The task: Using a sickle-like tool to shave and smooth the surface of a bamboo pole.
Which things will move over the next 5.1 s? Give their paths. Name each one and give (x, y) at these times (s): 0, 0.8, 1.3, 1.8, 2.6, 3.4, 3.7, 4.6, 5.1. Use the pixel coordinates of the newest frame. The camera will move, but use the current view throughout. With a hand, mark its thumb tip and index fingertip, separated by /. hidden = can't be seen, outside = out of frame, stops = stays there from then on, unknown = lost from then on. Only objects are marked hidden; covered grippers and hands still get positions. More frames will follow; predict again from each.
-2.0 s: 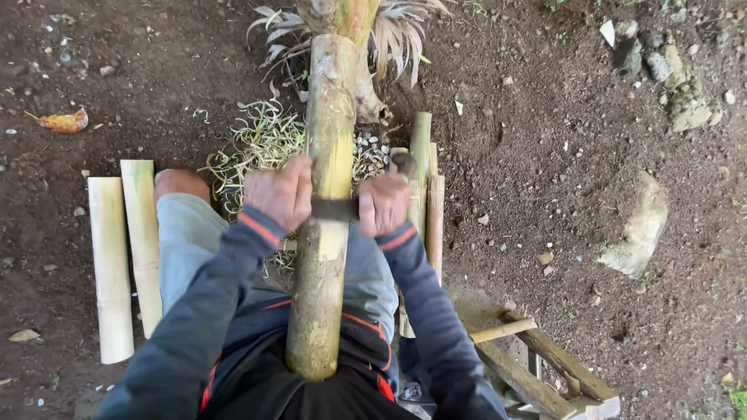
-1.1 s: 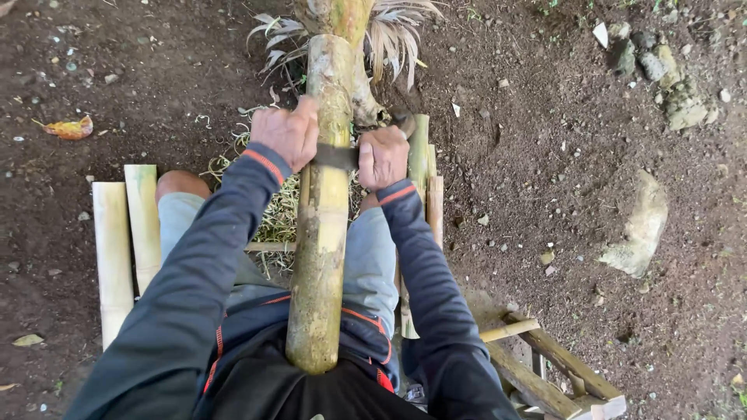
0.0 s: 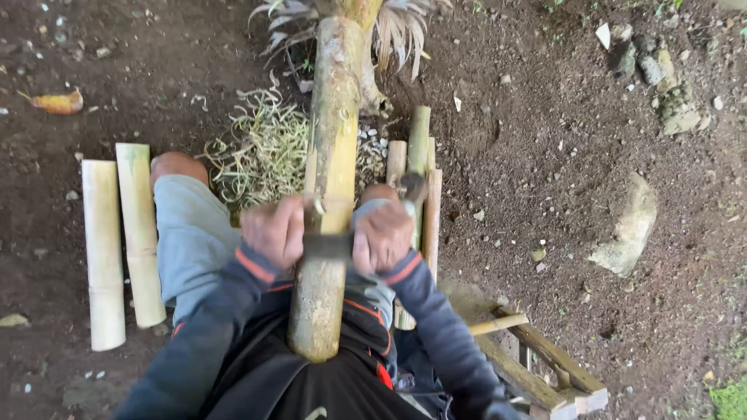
curved sickle with dark handle: (340, 246) (343, 179) (340, 223) (339, 212) (343, 220) (348, 127) (348, 186) (356, 126) (337, 234)
left hand: (299, 209)/(308, 200) (304, 136)/(305, 135) (292, 188)/(297, 184) (296, 173)/(299, 170) (299, 182)/(302, 182) (309, 88)/(308, 90) (307, 143)/(308, 143) (324, 76)/(319, 75) (295, 199)/(302, 196)
right hand: (357, 237)/(363, 233) (360, 166)/(364, 172) (355, 206)/(361, 203) (356, 204)/(362, 200) (359, 208)/(367, 205) (365, 119)/(369, 119) (365, 173)/(371, 173) (373, 110)/(375, 117) (351, 223)/(359, 220)

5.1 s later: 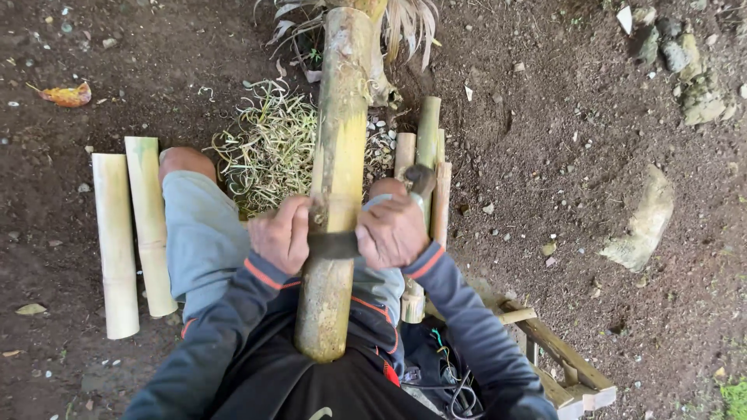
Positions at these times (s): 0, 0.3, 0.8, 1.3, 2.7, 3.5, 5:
curved sickle with dark handle: (345, 244) (343, 239) (348, 194) (342, 249) (354, 132) (355, 144) (346, 251)
left hand: (303, 208)/(310, 204) (297, 201)/(305, 196) (304, 149)/(308, 149) (299, 210)/(304, 205) (317, 88)/(315, 89) (298, 144)/(281, 101) (308, 208)/(315, 193)
right hand: (360, 233)/(368, 230) (360, 225)/(370, 222) (364, 181)/(374, 185) (356, 239)/(368, 235) (370, 118)/(377, 119) (379, 136)/(385, 148) (359, 241)/(373, 238)

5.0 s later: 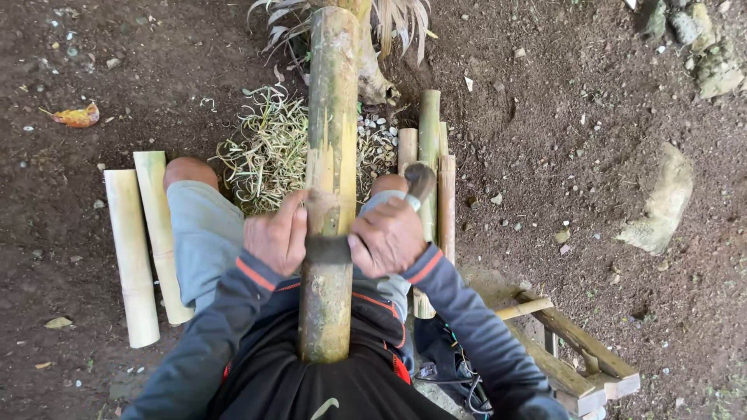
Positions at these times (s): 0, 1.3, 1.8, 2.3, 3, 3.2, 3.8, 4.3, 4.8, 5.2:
curved sickle with dark handle: (340, 250) (344, 258) (345, 255) (348, 245) (346, 247) (345, 252) (348, 220) (344, 255) (355, 173) (354, 251)
left hand: (300, 209)/(307, 193) (298, 218)/(304, 211) (304, 216)/(308, 210) (307, 204)/(309, 197) (302, 207)/(306, 203) (302, 210)/(306, 204) (309, 175)/(312, 168) (296, 213)/(302, 209) (319, 125)/(317, 127) (314, 209)/(316, 204)
right hand: (352, 239)/(366, 235) (357, 248)/(369, 245) (362, 243)/(363, 230) (360, 239)/(368, 234) (359, 235)/(369, 233) (357, 238)/(368, 237) (359, 214)/(366, 208) (358, 247)/(366, 244) (368, 166)/(375, 168) (363, 239)/(371, 237)

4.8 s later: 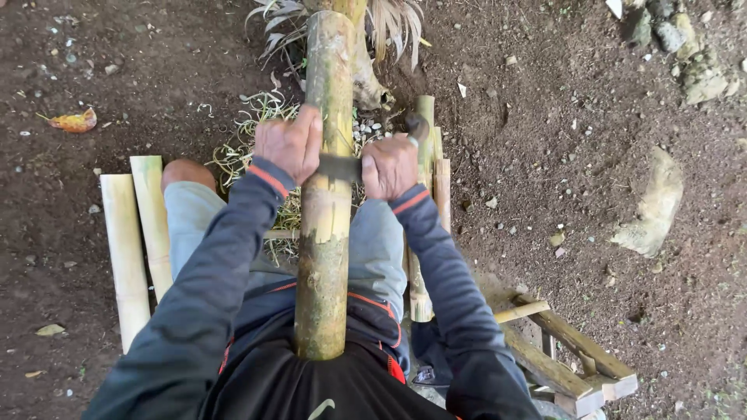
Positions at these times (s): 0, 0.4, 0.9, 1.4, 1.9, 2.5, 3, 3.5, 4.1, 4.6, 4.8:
curved sickle with dark handle: (351, 169) (350, 244) (351, 196) (352, 211) (351, 240) (350, 201) (346, 197) (348, 146) (349, 142) (351, 206) (351, 133)
left hand: (316, 122)/(314, 124) (311, 203)/(313, 198) (314, 149)/(314, 149) (317, 169)/(315, 168) (315, 202)/(316, 195) (315, 156)/(314, 155) (305, 151)/(306, 153) (311, 97)/(308, 101) (313, 92)/(311, 95) (313, 171)/(313, 169) (318, 84)/(314, 87)
right hand: (363, 161)/(371, 164) (360, 232)/(367, 232) (362, 184)/(366, 183) (364, 199)/(370, 200) (362, 231)/(369, 228) (365, 191)/(367, 190) (358, 187)/(365, 188) (363, 135)/(366, 137) (365, 131)/(369, 134) (364, 201)/(365, 199) (364, 124)/(368, 127)

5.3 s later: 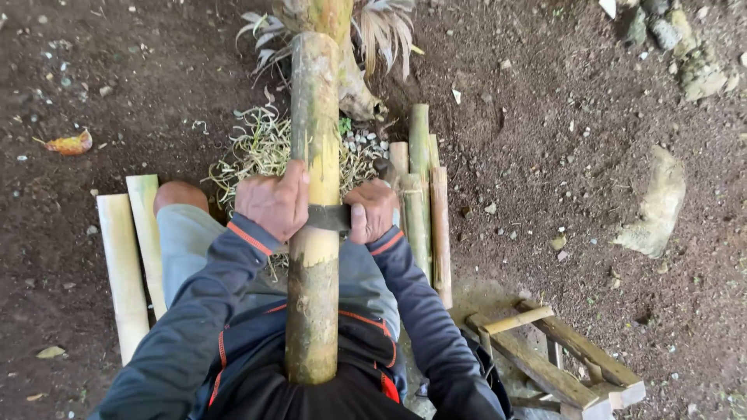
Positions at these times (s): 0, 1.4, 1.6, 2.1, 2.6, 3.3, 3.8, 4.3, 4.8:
curved sickle with dark handle: (340, 217) (335, 146) (352, 120) (400, 101) (373, 126) (350, 130) (348, 123) (341, 98) (340, 60)
left hand: (302, 171)/(300, 169) (307, 101)/(306, 87) (332, 116)/(352, 76) (302, 106)/(293, 74) (325, 165)/(326, 154) (331, 183)/(327, 193) (272, 133)/(275, 127) (307, 70)/(291, 88) (294, 28)/(284, 55)
right hand: (351, 200)/(350, 204) (350, 137)/(350, 142) (364, 119)/(366, 128) (419, 127)/(415, 128) (395, 154)/(379, 173) (374, 151)/(362, 166) (371, 134)/(377, 152) (329, 109)/(365, 111) (331, 73)/(354, 50)

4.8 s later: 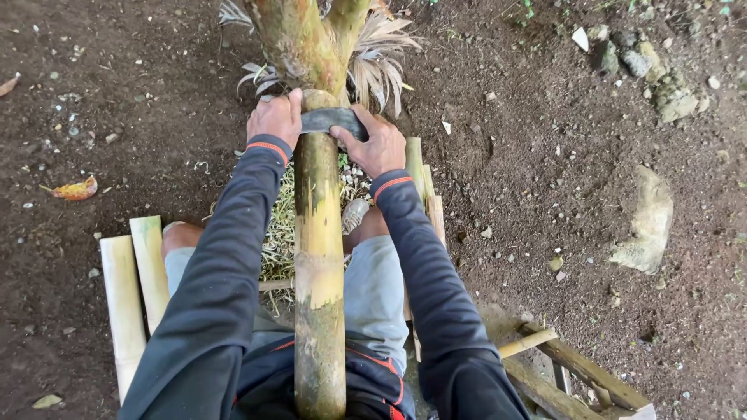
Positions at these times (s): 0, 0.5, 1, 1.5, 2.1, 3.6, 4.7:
curved sickle with dark handle: (338, 119) (340, 211) (337, 128) (339, 121) (338, 124) (345, 177) (347, 218)
left hand: (297, 93)/(287, 114) (299, 193)/(297, 220) (301, 109)/(290, 121) (298, 123)/(295, 117) (298, 124)/(301, 115) (299, 187)/(295, 185) (298, 230)/(294, 231)
right hand: (332, 132)/(352, 111) (341, 217)/(357, 191) (339, 140)/(359, 121) (338, 132)/(362, 119) (333, 134)/(362, 118) (340, 188)/(363, 176) (344, 227)/(365, 210)

